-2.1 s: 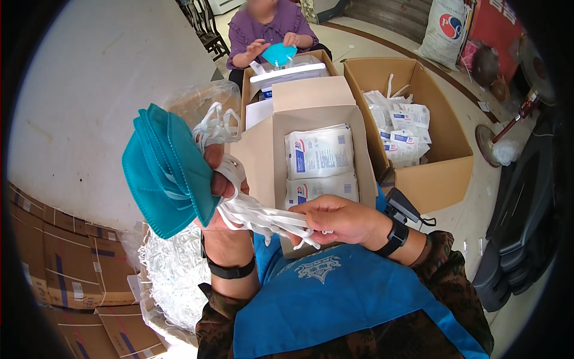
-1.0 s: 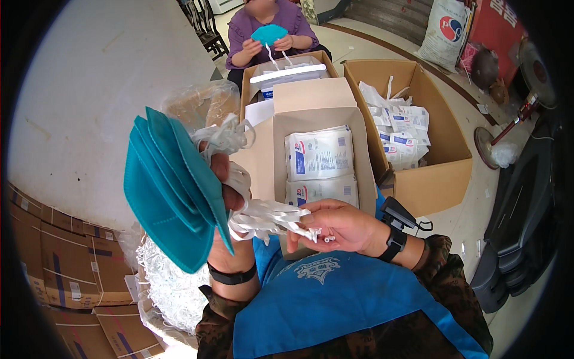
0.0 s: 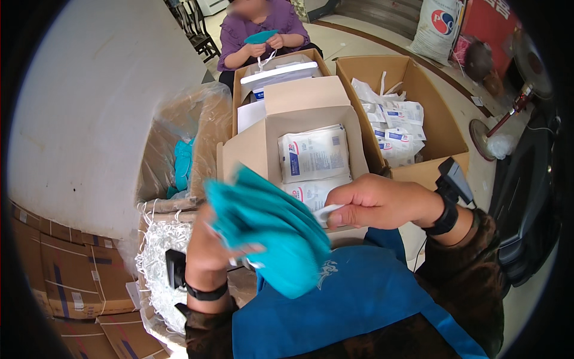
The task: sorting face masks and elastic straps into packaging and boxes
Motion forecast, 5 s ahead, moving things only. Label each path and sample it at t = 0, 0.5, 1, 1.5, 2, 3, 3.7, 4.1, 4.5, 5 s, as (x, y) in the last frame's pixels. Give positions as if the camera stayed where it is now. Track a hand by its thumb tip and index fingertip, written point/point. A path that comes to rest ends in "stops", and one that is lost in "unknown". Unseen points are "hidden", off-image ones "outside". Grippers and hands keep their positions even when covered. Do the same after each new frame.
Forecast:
stack of teal face masks: (269, 229) (260, 248) (170, 196) (191, 186) (173, 145) (185, 142) (235, 136) (229, 135) (131, 165) (196, 188)
bunch of white elastic straps: (325, 215) (306, 233) (281, 216) (252, 194) (265, 215) (261, 216) (280, 213) (277, 213) (240, 218) (274, 205)
left hand: (266, 248)/(252, 195) (237, 251)/(234, 235) (165, 194)/(160, 183) (183, 182)/(194, 155) (164, 161)/(192, 137) (169, 152)/(190, 141) (201, 147)/(228, 117) (193, 139)/(232, 121) (132, 175)/(151, 154) (186, 180)/(203, 159)
right hand: (332, 221)/(336, 228) (372, 244)/(383, 235) (438, 182)/(437, 204) (308, 151)/(300, 182) (294, 199)/(271, 233) (288, 237)/(286, 254) (298, 210)/(284, 208) (282, 233)/(283, 240) (302, 234)/(300, 248) (305, 189)/(304, 211)

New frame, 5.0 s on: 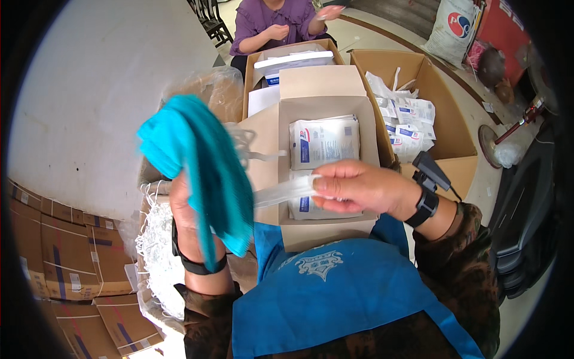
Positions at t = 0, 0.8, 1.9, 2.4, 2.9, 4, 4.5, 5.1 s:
stack of teal face masks: (202, 171) (254, 240) (281, 196) (310, 197) (349, 141) (334, 178) (307, 192) (272, 287)
bunch of white elastic straps: (283, 191) (324, 241) hidden (302, 158) (348, 195) (325, 203) (320, 200) (421, 288)
left hand: (192, 162)/(210, 142) (243, 241)/(229, 228) (267, 197)/(264, 182) (311, 194)/(289, 144) (272, 193)/(266, 160) (296, 188)/(308, 171) (282, 198)/(282, 184) (250, 317)/(240, 308)
right hand: (315, 177)/(313, 199) (404, 259)/(404, 260) (444, 188)/(437, 193) (350, 207)/(337, 170) (363, 123)/(356, 107) (363, 150)/(324, 162) (345, 214)/(331, 209) (428, 314)/(411, 312)

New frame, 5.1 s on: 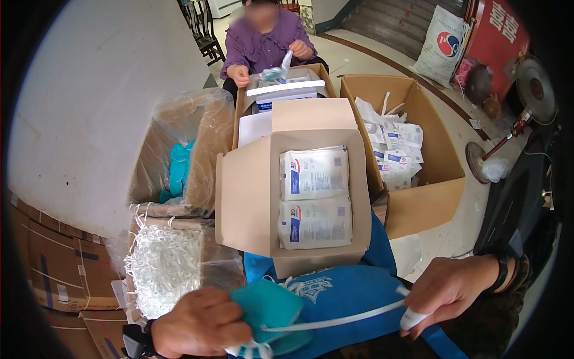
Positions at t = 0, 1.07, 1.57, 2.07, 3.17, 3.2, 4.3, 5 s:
stack of teal face masks: (267, 314) (253, 211) (282, 198) (316, 269) (279, 163) (279, 163) (238, 223) (329, 186)
bunch of white elastic straps: (408, 314) (381, 222) (312, 255) (322, 300) (293, 227) (294, 230) (395, 219) (326, 239)
left hand: (247, 340)/(238, 333) (223, 248)/(224, 238) (254, 232)/(262, 221) (281, 298)/(295, 291) (268, 198)/(273, 192) (269, 197)/(275, 190) (232, 240)/(211, 233) (281, 227)/(265, 178)
right hand: (415, 336)/(399, 335) (369, 216)/(367, 228) (310, 267)/(299, 263) (354, 297)/(364, 288) (305, 207)/(286, 215) (302, 217)/(284, 224) (392, 241)/(392, 229) (349, 187)/(324, 180)

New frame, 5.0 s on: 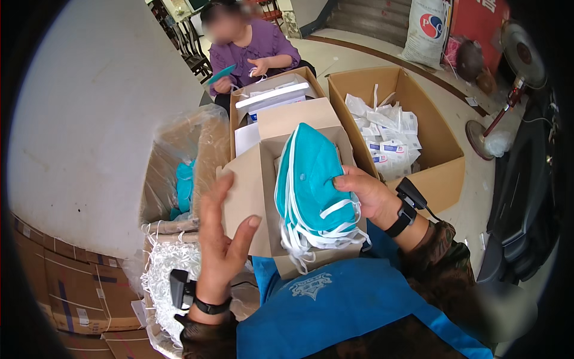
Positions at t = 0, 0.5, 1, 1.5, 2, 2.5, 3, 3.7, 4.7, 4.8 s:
stack of teal face masks: (314, 184) (282, 215) (261, 200) (304, 261) (312, 314) (213, 233) (260, 184) (291, 232) (268, 145) (257, 137)
bunch of white elastic straps: (318, 235) (339, 191) (305, 235) (318, 244) (369, 314) (402, 202) (299, 227) (317, 233) (289, 209) (308, 227)
left hand: (268, 227)/(248, 184) (268, 234)/(284, 228) (264, 219)/(284, 204) (298, 268)/(304, 243) (276, 340)/(278, 334) (198, 261)/(194, 253) (233, 214)/(235, 213) (278, 262)/(280, 244) (238, 184)/(240, 180) (232, 171)/(237, 161)
right hand: (333, 183)/(310, 179) (332, 182)/(321, 176) (305, 232)/(294, 219) (318, 265)/(307, 254) (387, 320)/(395, 310) (398, 226)/(396, 216) (301, 192)/(280, 195) (340, 241)/(343, 233) (298, 156)/(261, 171) (319, 190)/(279, 214)

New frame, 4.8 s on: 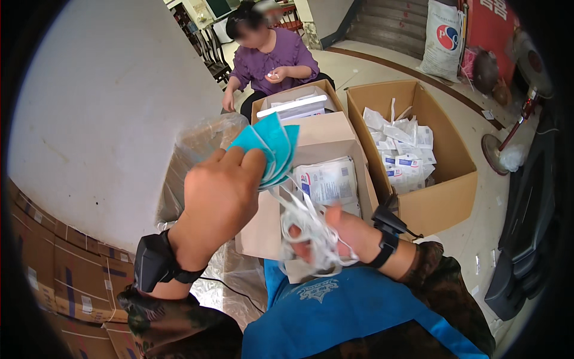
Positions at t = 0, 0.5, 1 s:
stack of teal face masks: (267, 151) (296, 233) (206, 243)
bunch of white elastic straps: (312, 232) (324, 232) (425, 204)
left hand: (245, 180)/(249, 171) (279, 257)/(281, 241) (209, 260)/(206, 243)
right hand: (322, 198)/(286, 219) (340, 235)/(343, 228) (413, 236)/(416, 229)

